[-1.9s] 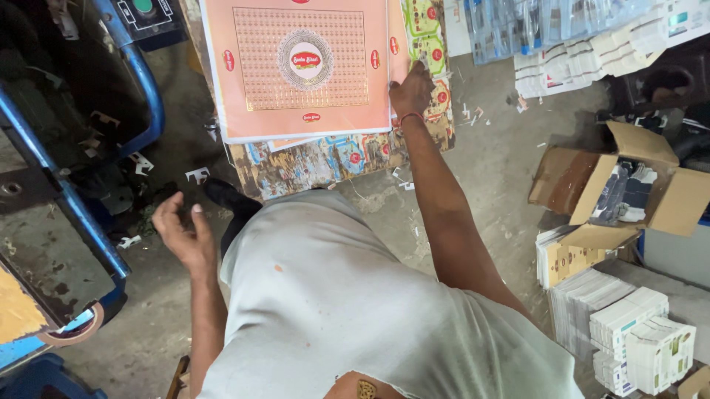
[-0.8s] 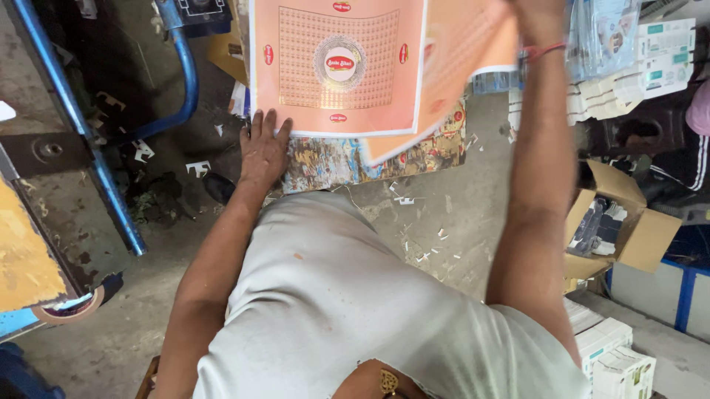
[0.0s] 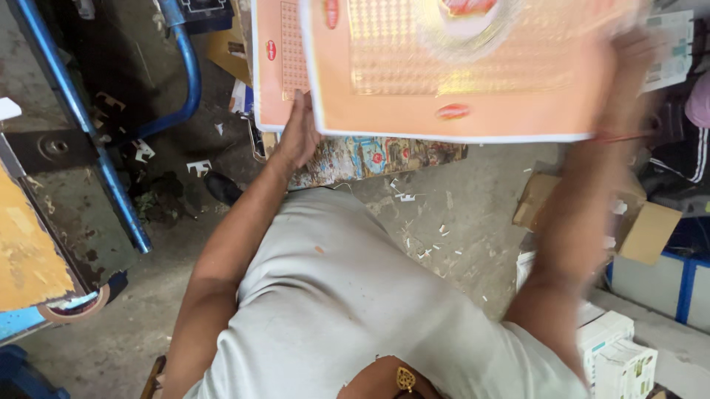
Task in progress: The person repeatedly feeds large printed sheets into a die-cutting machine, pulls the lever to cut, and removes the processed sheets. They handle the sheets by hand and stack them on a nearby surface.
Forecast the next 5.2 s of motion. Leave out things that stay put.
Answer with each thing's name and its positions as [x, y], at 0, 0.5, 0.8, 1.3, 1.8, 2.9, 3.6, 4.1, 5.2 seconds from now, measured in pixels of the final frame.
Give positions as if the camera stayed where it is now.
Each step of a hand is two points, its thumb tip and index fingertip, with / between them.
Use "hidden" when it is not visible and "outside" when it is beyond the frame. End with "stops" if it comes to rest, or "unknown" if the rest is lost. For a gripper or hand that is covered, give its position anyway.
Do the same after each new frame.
peach printed sheet: [466, 50] [363, 80] [359, 67] [335, 66] [341, 72] [346, 45] [346, 40] [343, 42] [331, 15]
left hand: [296, 96]/[325, 88] [283, 152]/[294, 148] [292, 168]/[288, 154] [255, 164]/[245, 138] [257, 168]/[247, 146] [284, 144]/[264, 114] [268, 135]/[267, 126] [265, 136]/[264, 126] [267, 164]/[260, 157]
right hand: [522, 85]/[522, 67] [420, 133]/[420, 141] [420, 132]/[420, 130] [402, 139]/[404, 126] [403, 143]/[401, 131] [417, 99]/[422, 92] [405, 138]/[416, 122] [407, 145]/[413, 122] [262, 110]/[250, 112]

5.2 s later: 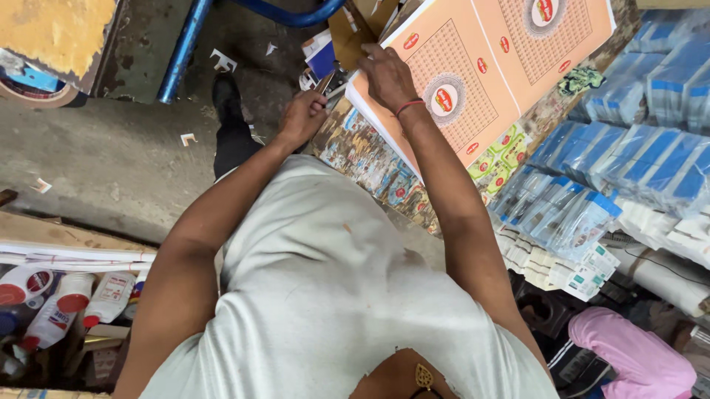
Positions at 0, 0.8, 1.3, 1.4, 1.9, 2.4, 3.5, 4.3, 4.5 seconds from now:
peach printed sheet: [488, 64] [490, 64] [492, 64] [491, 66] [470, 79] [478, 42] outside outside outside
left hand: [322, 112]/[321, 101] [354, 101]/[352, 80] [364, 101]/[365, 98] [364, 102]/[365, 98] [360, 99]/[364, 92] [413, 68]/[418, 53] outside outside outside
right hand: [370, 72]/[358, 64] [377, 76]/[371, 67] [375, 79]/[361, 60] [376, 80]/[361, 61] [424, 67]/[418, 39] [477, 137]/[497, 126] outside outside outside

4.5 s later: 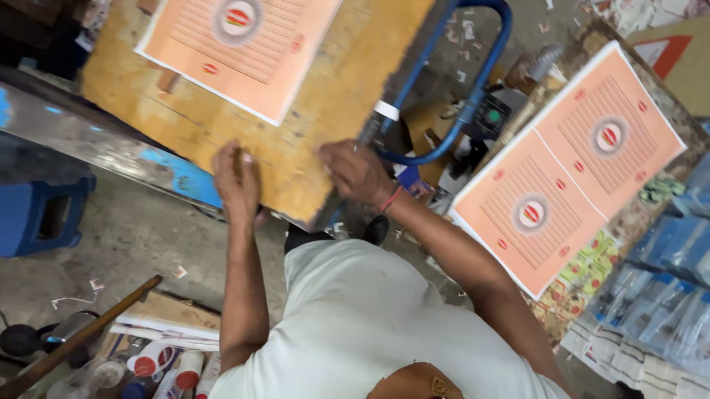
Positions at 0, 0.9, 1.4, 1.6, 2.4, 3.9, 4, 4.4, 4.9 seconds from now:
peach printed sheet: [570, 174] [570, 174] [570, 174] [570, 174] [573, 142] [551, 161] [560, 163] [590, 155] [589, 138]
left hand: [242, 156]/[232, 142] [317, 220]/[317, 215] [290, 228]/[283, 226] unknown
right hand: [327, 170]/[320, 158] [469, 121]/[477, 102] [502, 196]/[498, 189] [502, 216]/[507, 220] [458, 173]/[446, 164] [471, 220]/[480, 208] [494, 224]/[499, 212] [505, 229]/[520, 214] [581, 222]/[576, 207]

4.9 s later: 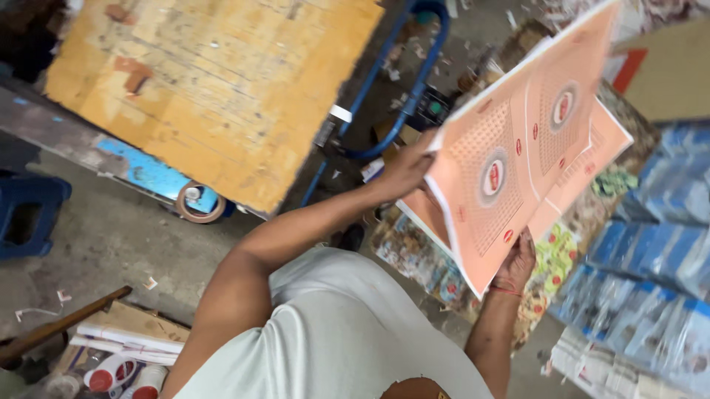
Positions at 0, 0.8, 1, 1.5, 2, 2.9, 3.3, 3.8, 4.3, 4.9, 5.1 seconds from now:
peach printed sheet: [524, 144] outside outside outside outside stops
peach printed sheet: [593, 155] [593, 155] [593, 155] [593, 155] [593, 155] [593, 155] [593, 155] [532, 168] [538, 174] [548, 114] [493, 17]
left hand: [437, 151]/[446, 129] [97, 21]/[94, 2] [83, 16]/outside [78, 37]/[71, 19] [27, 13]/outside [222, 191]/[223, 174] [204, 157]/[204, 145] [364, 209]/[368, 197] [421, 205]/[413, 165] [494, 118]/[513, 120] [326, 44]/[346, 18]
right hand: [523, 230]/[520, 216] [286, 2]/outside outside [252, 66]/[252, 63] [258, 65]/[257, 61] [396, 113]/[398, 108] [451, 234]/[454, 236] [423, 178]/[416, 172] [430, 187]/[418, 175] [529, 205]/[549, 192] [486, 133]/[504, 116]

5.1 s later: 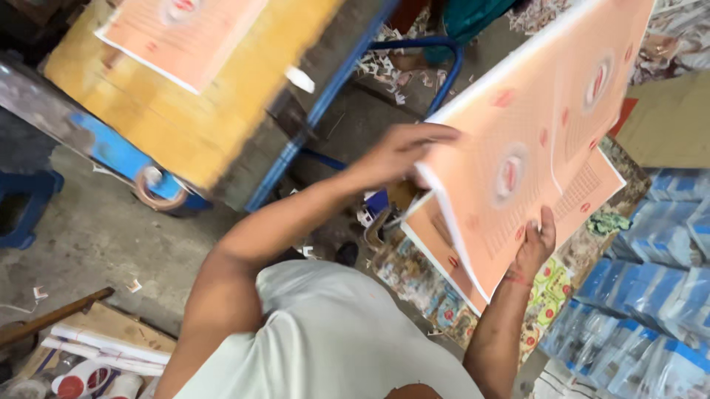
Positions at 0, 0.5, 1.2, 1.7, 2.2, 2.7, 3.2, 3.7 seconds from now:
peach printed sheet: [549, 133] [380, 56] [553, 142] [518, 214] [538, 107] [319, 27] hidden hidden
peach printed sheet: [582, 194] [582, 194] [582, 194] [582, 194] [582, 194] [582, 194] [582, 194] [584, 221]
left hand: [433, 154]/[456, 141] [197, 42]/[197, 32] [405, 178]/[410, 166] [431, 208]/[438, 200] [411, 127]/[435, 102] [169, 12]/[174, 1] unknown
right hand: [528, 221]/[543, 207] [402, 54]/[406, 38] [613, 224]/[621, 209] [545, 271]/[550, 262] [571, 194]/[585, 181] [362, 8]/outside [509, 242]/[519, 230] [462, 224]/[450, 209]

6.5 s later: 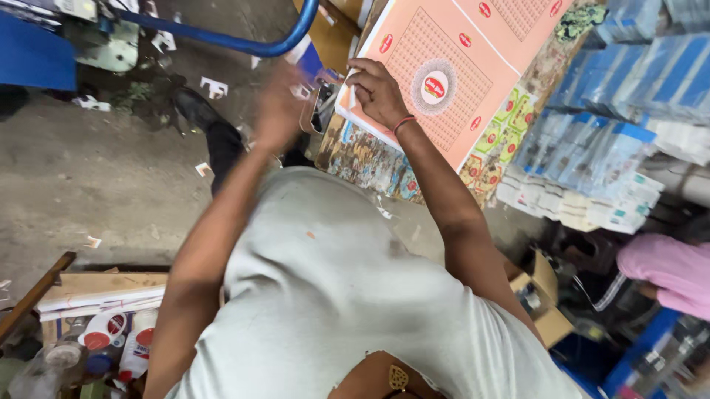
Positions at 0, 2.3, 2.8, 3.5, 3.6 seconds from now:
peach printed sheet: [460, 55] [458, 34] [452, 36] outside outside
right hand: [365, 88]/[351, 82] [348, 75]/[335, 65] [389, 94]/[391, 95] [322, 29]/[302, 18] [323, 32]/[305, 25]

